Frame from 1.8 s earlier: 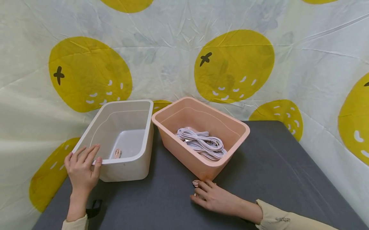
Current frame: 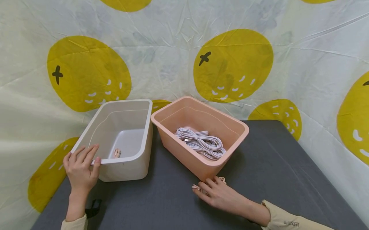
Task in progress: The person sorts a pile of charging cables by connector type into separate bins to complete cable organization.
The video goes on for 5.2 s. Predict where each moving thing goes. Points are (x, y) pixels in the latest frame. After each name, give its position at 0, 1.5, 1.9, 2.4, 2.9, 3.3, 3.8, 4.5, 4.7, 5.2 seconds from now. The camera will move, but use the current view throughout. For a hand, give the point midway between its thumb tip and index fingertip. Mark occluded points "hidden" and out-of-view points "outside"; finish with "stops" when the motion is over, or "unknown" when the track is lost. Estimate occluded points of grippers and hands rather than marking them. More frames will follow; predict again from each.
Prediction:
bundled pink charging cable: (209, 184) (216, 168) (216, 150) (203, 135) (182, 124) (167, 119) (149, 116) (118, 138) (130, 148) (130, 148)
right hand: (204, 194) (200, 175) (203, 159) (192, 149) (172, 136) (157, 131) (142, 131) (122, 122) (128, 123) (148, 121)

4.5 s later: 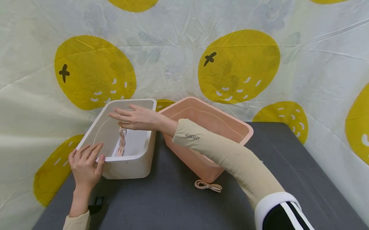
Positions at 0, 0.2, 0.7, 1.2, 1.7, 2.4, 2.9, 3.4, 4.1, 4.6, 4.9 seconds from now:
bundled pink charging cable: (122, 137) (134, 148) stops
right hand: (126, 121) (132, 123) (152, 121) (177, 127) (199, 149) (211, 172) (209, 190) (206, 197) stops

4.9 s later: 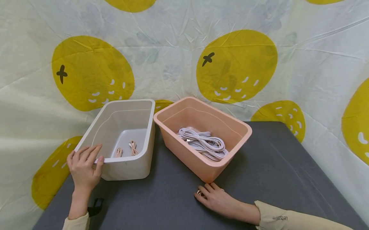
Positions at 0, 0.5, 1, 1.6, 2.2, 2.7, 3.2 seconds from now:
bundled pink charging cable: (208, 191) (200, 190) (186, 174) (167, 138) (135, 121) (120, 145) (120, 145)
right hand: (203, 198) (197, 195) (184, 177) (165, 137) (134, 120) (136, 119) (170, 125)

